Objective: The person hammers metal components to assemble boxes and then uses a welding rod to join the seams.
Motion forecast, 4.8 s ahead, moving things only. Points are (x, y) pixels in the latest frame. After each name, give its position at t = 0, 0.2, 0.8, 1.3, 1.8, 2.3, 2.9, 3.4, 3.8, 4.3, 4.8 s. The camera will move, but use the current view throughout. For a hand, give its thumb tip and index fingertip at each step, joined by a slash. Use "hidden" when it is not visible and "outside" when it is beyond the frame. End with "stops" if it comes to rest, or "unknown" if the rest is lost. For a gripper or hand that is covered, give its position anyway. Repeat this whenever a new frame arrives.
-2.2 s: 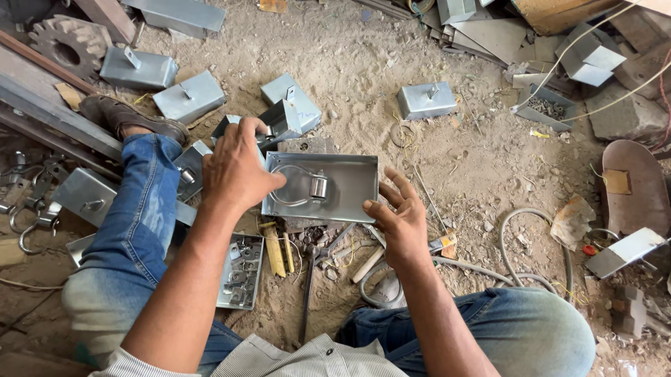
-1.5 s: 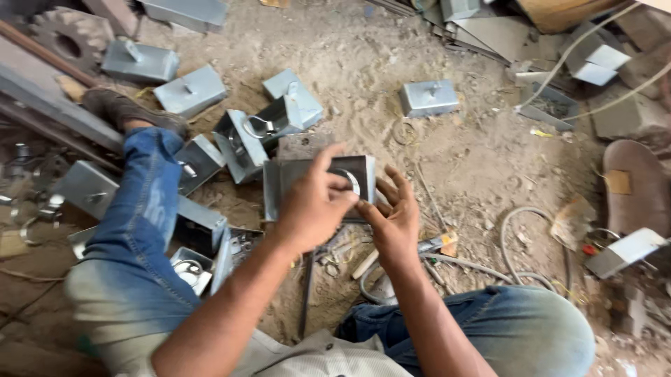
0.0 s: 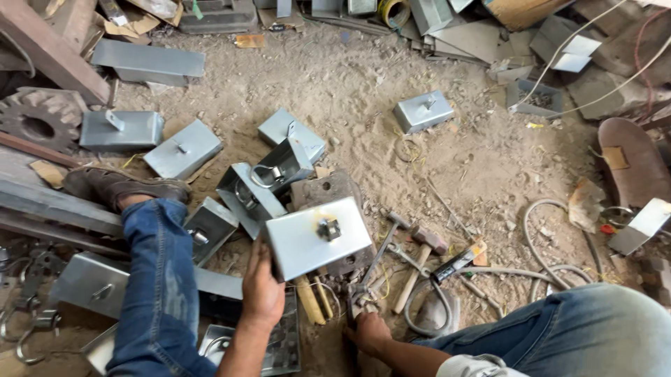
galvanized metal box with ring latch: (319, 238) (321, 234) (321, 222) (321, 215) (327, 218) (326, 214) (323, 217) (329, 215) (371, 198) (356, 188) (355, 197)
ball-peen hammer with dark metal handle: (352, 319) (358, 319) (405, 271) (426, 217) (507, 220) (451, 224) (438, 226) (433, 223) (419, 224) (408, 225) (416, 221)
left hand: (261, 244)/(267, 223) (266, 241)/(271, 220) (284, 212)/(271, 193) (285, 188)/(283, 179) (274, 198)/(270, 187) (263, 202)/(275, 188) (268, 222)/(279, 213) (271, 218)/(280, 208) (378, 191)/(362, 175) (362, 184)/(333, 160) (307, 197)/(294, 186)
right hand: (343, 328)/(358, 326) (350, 324)/(362, 323) (406, 294)/(404, 293) (443, 251)/(431, 280) (466, 249)/(449, 267) (460, 244)/(450, 270) (447, 246)/(441, 268) (442, 248)/(426, 259) (412, 256)/(425, 271) (430, 254)/(423, 277) (437, 246)/(431, 275)

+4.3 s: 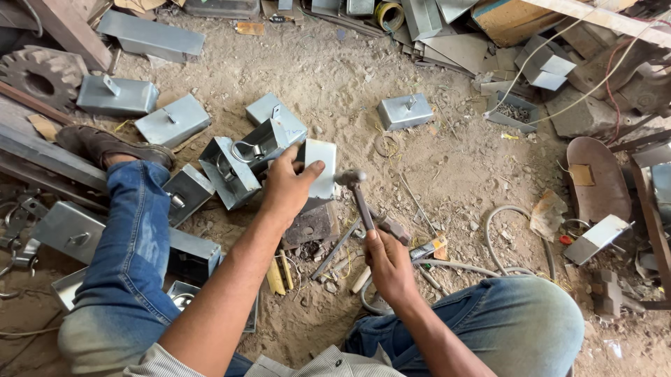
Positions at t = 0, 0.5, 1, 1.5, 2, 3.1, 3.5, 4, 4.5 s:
galvanized metal box with ring latch: (317, 171) (318, 180) (316, 182) (315, 181) (309, 178) (303, 175) (301, 174) (302, 177) (307, 180)
ball-peen hammer with dark metal handle: (365, 213) (370, 209) (363, 208) (356, 209) (350, 212) (339, 210) (340, 209) (337, 211) (397, 202)
left hand: (321, 167)/(300, 144) (274, 175)/(264, 165) (288, 186)/(258, 157) (296, 191)/(262, 143) (290, 191)/(259, 151) (293, 194)/(269, 164) (279, 191)/(264, 175) (298, 158)/(302, 169) (270, 165)/(287, 168)
right hand: (375, 235)/(368, 257) (380, 228)/(374, 254) (373, 226)/(371, 255) (367, 227)/(366, 256) (360, 228)/(362, 257) (351, 227)/(355, 255) (351, 226)/(356, 254) (348, 227)/(354, 255) (403, 226)/(390, 250)

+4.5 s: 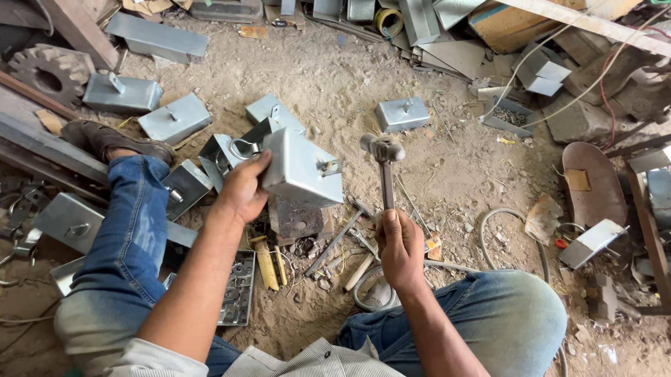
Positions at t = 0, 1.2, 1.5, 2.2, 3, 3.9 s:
galvanized metal box with ring latch: (302, 169) (299, 184) stops
ball-peen hammer with dark metal handle: (387, 188) (332, 294) (316, 306) (311, 303) stops
black and yellow electrode holder with welding rod: (430, 244) (430, 244) (430, 244) (430, 244) (426, 245) (452, 194)
left hand: (266, 153)/(282, 156) (238, 238)/(236, 236) (253, 267)/(244, 275) (229, 271)/(232, 265) (252, 271)/(258, 267) (251, 268)/(255, 268)
right hand: (392, 211)/(379, 235) (343, 292)/(355, 295) (335, 304)/(337, 300) (330, 265)/(327, 254) (398, 233)/(400, 240) (462, 194)/(459, 195)

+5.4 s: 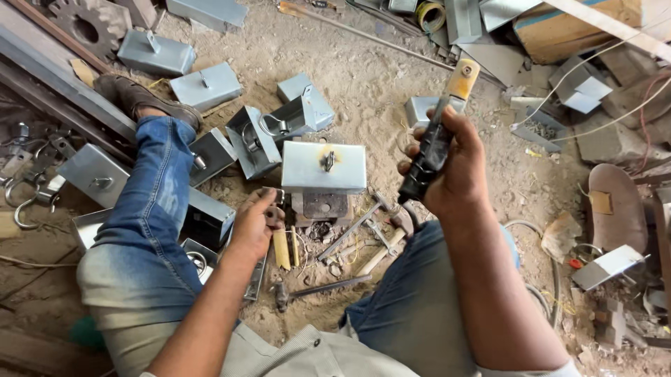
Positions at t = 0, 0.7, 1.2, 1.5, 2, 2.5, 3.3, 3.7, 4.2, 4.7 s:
black and yellow electrode holder with welding rod: (438, 134) (452, 155) (438, 158) (435, 155) (437, 158) (439, 162) (443, 168) (460, 180) (460, 204) (447, 221)
small metal tab with hole: (279, 197) (297, 197) (296, 201) (299, 198) (291, 203) (303, 193) (294, 190) (289, 193) (296, 182) (294, 179)
left hand: (270, 190)/(270, 192) (295, 201)/(297, 204) (292, 200)/(298, 203) (291, 196)/(296, 201) (299, 209)/(297, 208) (301, 198)/(300, 195) (297, 197)/(292, 194) (291, 198)/(293, 200) (296, 191)/(297, 190) (296, 187)/(284, 189)
right hand: (448, 111)/(432, 113) (461, 141)/(444, 138) (445, 144)/(432, 145) (448, 140)/(432, 138) (449, 142)/(430, 149) (450, 145)/(435, 150) (453, 160)/(441, 154) (470, 176)/(456, 161) (447, 217)/(459, 179) (419, 235)/(445, 195)

